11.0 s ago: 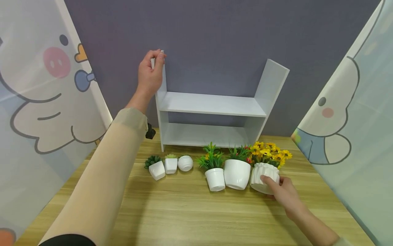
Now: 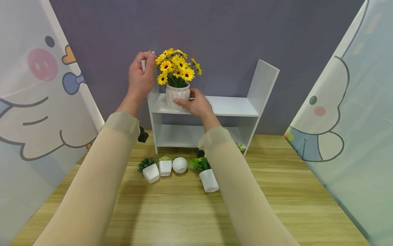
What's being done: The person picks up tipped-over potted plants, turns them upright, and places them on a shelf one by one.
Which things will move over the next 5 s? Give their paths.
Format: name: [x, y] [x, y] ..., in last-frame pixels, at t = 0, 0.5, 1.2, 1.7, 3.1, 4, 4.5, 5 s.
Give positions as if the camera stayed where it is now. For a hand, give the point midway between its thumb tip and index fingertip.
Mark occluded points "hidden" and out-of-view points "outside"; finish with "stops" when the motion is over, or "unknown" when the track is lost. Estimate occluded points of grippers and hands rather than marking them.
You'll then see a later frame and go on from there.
right hand: [180, 92] [180, 93] [200, 102] [235, 141] [243, 176] [239, 176] [241, 173] [241, 172]

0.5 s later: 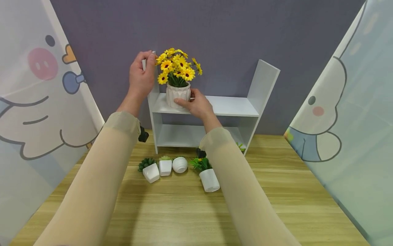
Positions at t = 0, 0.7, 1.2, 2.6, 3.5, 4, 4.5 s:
right hand: [181, 93] [201, 102] [236, 141] [243, 176] [239, 176] [241, 173] [241, 172]

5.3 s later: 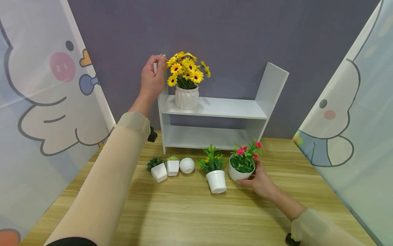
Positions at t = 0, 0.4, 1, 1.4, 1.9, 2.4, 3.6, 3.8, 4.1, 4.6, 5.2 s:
pink flowers in a round white pot: [243, 164] [243, 164] [244, 159] [243, 146] [241, 123] [234, 105] [223, 92] [222, 91] [221, 90] stops
right hand: [246, 172] [246, 172] [247, 164] [245, 152] [242, 132] [235, 116] [223, 103] [222, 102] [221, 101] stops

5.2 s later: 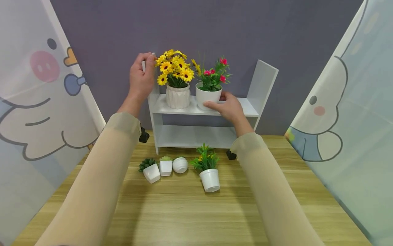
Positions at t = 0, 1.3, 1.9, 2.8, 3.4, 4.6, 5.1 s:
right hand: [212, 97] [215, 96] [227, 113] [231, 173] [228, 188] [214, 183] [212, 186]

